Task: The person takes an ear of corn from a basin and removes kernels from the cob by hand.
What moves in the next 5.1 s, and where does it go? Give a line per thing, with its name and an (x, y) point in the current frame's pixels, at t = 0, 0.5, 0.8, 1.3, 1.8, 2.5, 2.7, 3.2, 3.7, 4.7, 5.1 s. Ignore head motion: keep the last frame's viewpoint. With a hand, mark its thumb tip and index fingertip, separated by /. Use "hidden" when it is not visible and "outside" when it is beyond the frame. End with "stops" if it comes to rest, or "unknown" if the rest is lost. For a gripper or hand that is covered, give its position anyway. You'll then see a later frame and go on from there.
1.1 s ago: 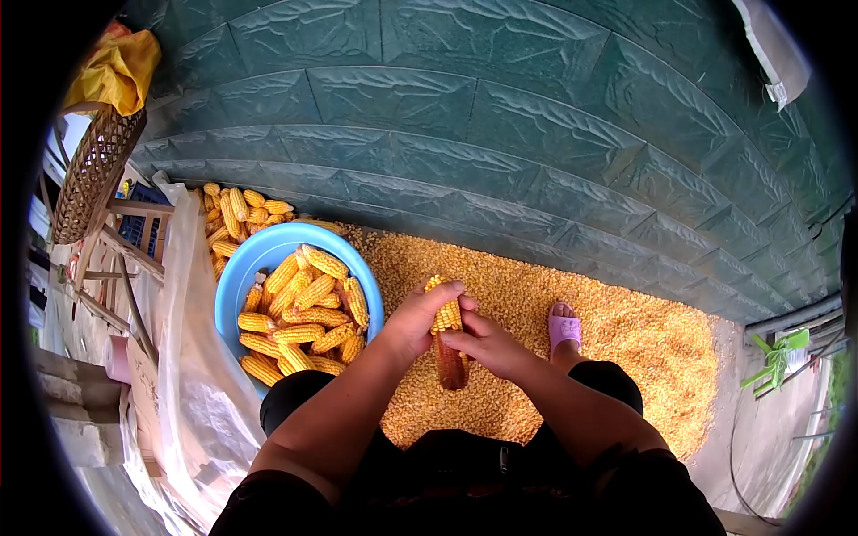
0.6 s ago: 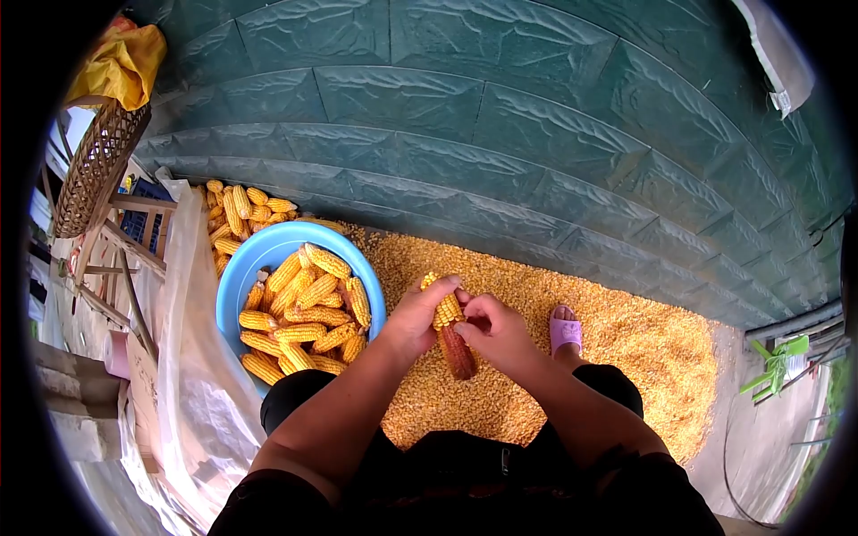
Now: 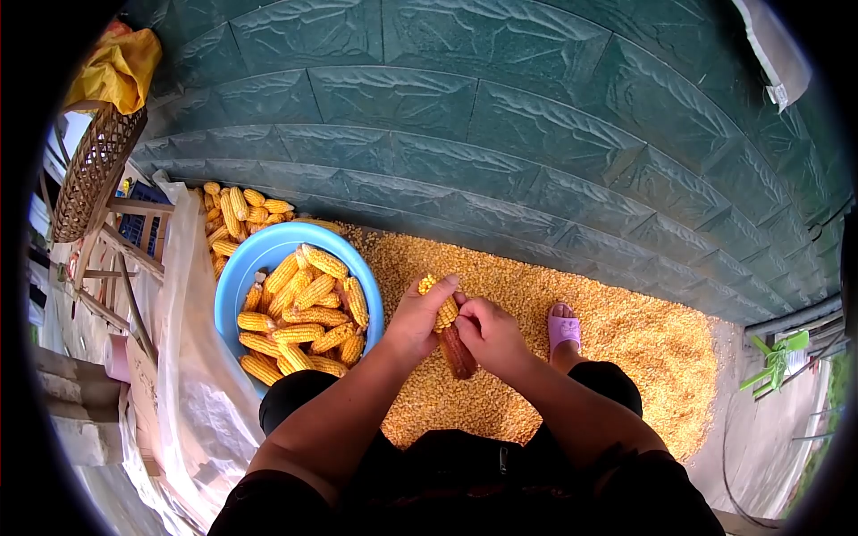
left hand: (451, 278)/(451, 282) (430, 261)/(432, 269) (444, 273)/(453, 282) (444, 273)/(448, 283) (447, 277)/(449, 283) (444, 277)/(437, 280) (442, 275)/(441, 280) (443, 276)/(442, 279) stops
right hand: (458, 322)/(466, 314) (461, 314)/(468, 304) (444, 327)/(463, 296) (455, 324)/(449, 328) (453, 326)/(446, 327) (446, 328)/(460, 311) (453, 326)/(455, 318) (452, 329)/(457, 306) (450, 325)/(449, 313) (451, 330)/(453, 316) (444, 333)/(452, 315)

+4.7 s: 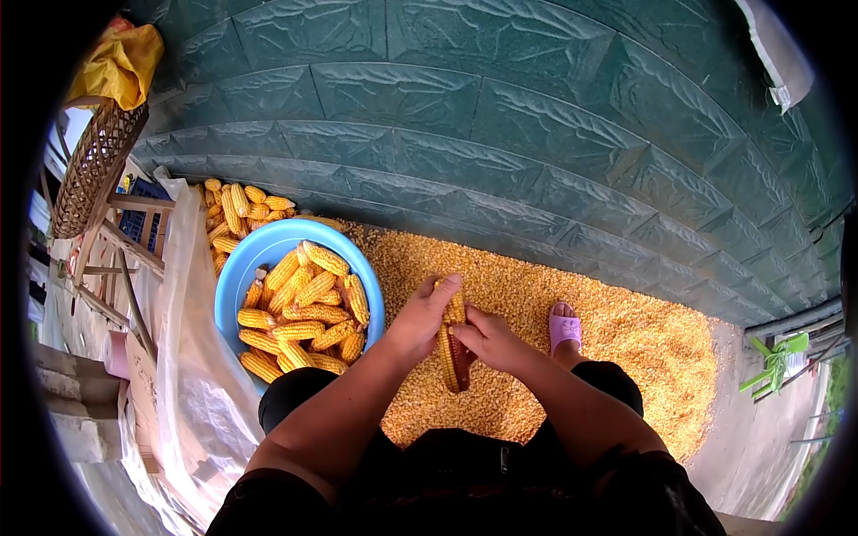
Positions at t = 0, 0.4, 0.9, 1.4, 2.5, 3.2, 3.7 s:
left hand: (450, 276)/(449, 277) (447, 273)/(450, 275) (441, 268)/(450, 276) (454, 276)/(462, 290) stops
right hand: (452, 328)/(455, 313) (446, 330)/(454, 313) (461, 319)/(451, 317) (455, 321)/(442, 315) (458, 323)/(446, 315) (455, 327)/(446, 316) (456, 325)/(443, 326)

